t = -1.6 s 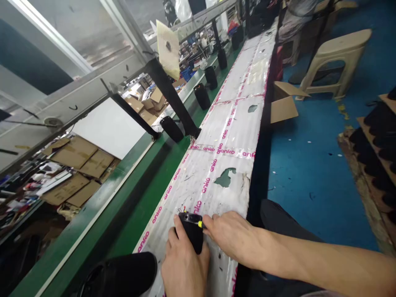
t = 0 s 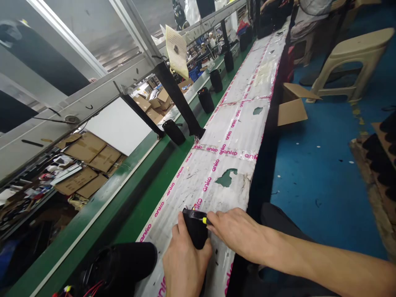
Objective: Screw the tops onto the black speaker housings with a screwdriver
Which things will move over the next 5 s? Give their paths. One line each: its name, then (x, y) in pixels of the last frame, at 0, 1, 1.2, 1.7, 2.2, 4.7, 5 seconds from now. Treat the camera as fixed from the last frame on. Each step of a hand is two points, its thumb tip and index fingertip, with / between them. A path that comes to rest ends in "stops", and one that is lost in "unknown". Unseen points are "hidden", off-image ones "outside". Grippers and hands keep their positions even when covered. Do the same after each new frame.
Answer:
yellow and black utility knife: (206, 220) (200, 215) (203, 219) (204, 219) (221, 219) (189, 202) (209, 210)
black speaker housing: (196, 232) (195, 226) (197, 231) (197, 232) (189, 247) hidden hidden
black speaker housing: (174, 132) (174, 132) (174, 132) (174, 132) (174, 132) (187, 228) (192, 233)
left hand: (201, 236)/(180, 213) (201, 232)/(180, 214) (199, 235)/(179, 214) (201, 236)/(181, 215) (196, 246)/(169, 223) (199, 243)/(167, 221) (200, 238)/(175, 213)
right hand: (211, 228)/(214, 225) (217, 227)/(215, 229) (211, 227)/(211, 222) (210, 224)/(212, 220) (212, 210)/(218, 219) (183, 218)/(188, 208) (205, 222)/(199, 209)

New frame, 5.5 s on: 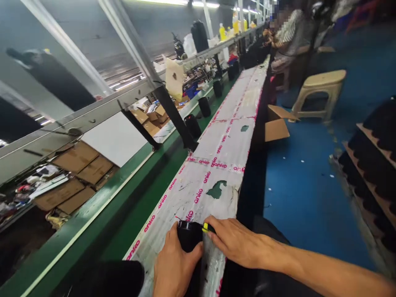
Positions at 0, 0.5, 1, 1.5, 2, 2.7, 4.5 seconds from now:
yellow and black utility knife: (207, 227) (204, 233) (202, 235) (201, 232) (204, 231) (217, 215) hidden
right hand: (211, 236)/(208, 230) (207, 239)/(208, 236) (207, 240)/(207, 235) (216, 242)/(209, 237) (202, 230)/(206, 229) (209, 203)/(211, 215) unknown

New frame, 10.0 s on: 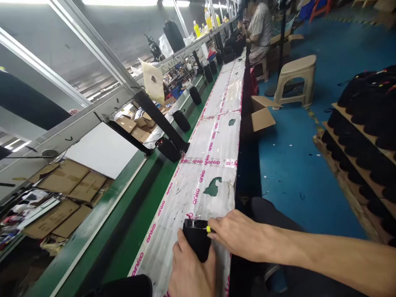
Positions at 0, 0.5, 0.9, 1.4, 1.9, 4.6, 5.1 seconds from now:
yellow and black utility knife: (209, 229) (208, 228) (209, 229) (208, 229) (211, 228) (159, 171) (162, 171)
black speaker housing: (197, 241) (202, 244) (204, 245) (207, 245) (212, 244) outside outside
black speaker housing: (168, 149) (168, 149) (168, 149) (168, 149) (168, 149) (168, 149) (150, 185)
left hand: (202, 241)/(178, 230) (206, 244)/(183, 235) (206, 244)/(183, 236) (206, 246)/(184, 234) (209, 248)/(183, 237) unknown
right hand: (211, 234)/(216, 232) (209, 234)/(215, 231) (210, 234)/(215, 230) (213, 232)/(215, 226) (216, 232)/(215, 226) (156, 178)/(155, 173) (162, 175)/(163, 171)

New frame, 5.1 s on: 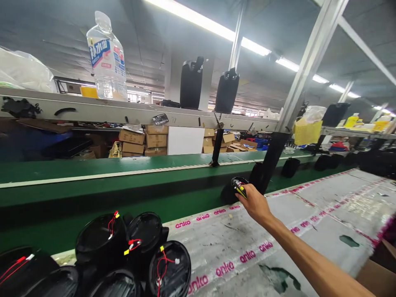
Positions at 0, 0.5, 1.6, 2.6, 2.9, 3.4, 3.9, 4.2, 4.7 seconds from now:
yellow and black utility knife: (241, 191) outside outside outside outside outside outside outside (278, 294)
black speaker housing: (234, 191) (251, 291) (227, 272) (225, 283) (232, 291) outside outside outside outside
right hand: (239, 193)/(240, 191) outside/(275, 290) (287, 289)/outside (291, 290)/outside outside outside outside outside outside

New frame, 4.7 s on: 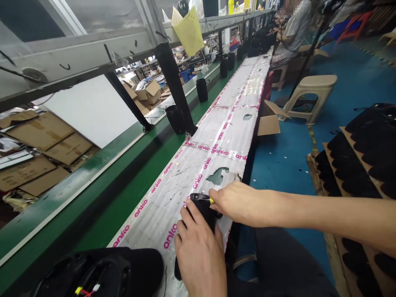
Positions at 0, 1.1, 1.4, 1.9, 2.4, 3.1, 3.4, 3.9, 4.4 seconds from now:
yellow and black utility knife: (212, 200) (221, 201) (223, 203) (216, 206) (212, 211) (209, 212) (208, 213) (209, 215) (211, 214)
black speaker housing: (202, 219) (199, 227) (191, 224) (187, 224) (191, 226) (193, 227) (193, 227) (194, 226) (196, 226)
left hand: (207, 225)/(188, 202) (202, 230)/(181, 206) (192, 228)/(173, 209) (191, 229)/(172, 207) (200, 231)/(175, 210) (201, 232)/(182, 206) (201, 232)/(182, 206) (201, 234)/(178, 208) (201, 234)/(180, 208)
right hand: (215, 207)/(219, 204) (226, 209)/(225, 207) (227, 210)/(227, 210) (220, 213)/(217, 208) (217, 217)/(216, 214) (212, 216)/(216, 213) (211, 217)/(215, 213) (215, 216)/(216, 215) (219, 218)/(217, 215)

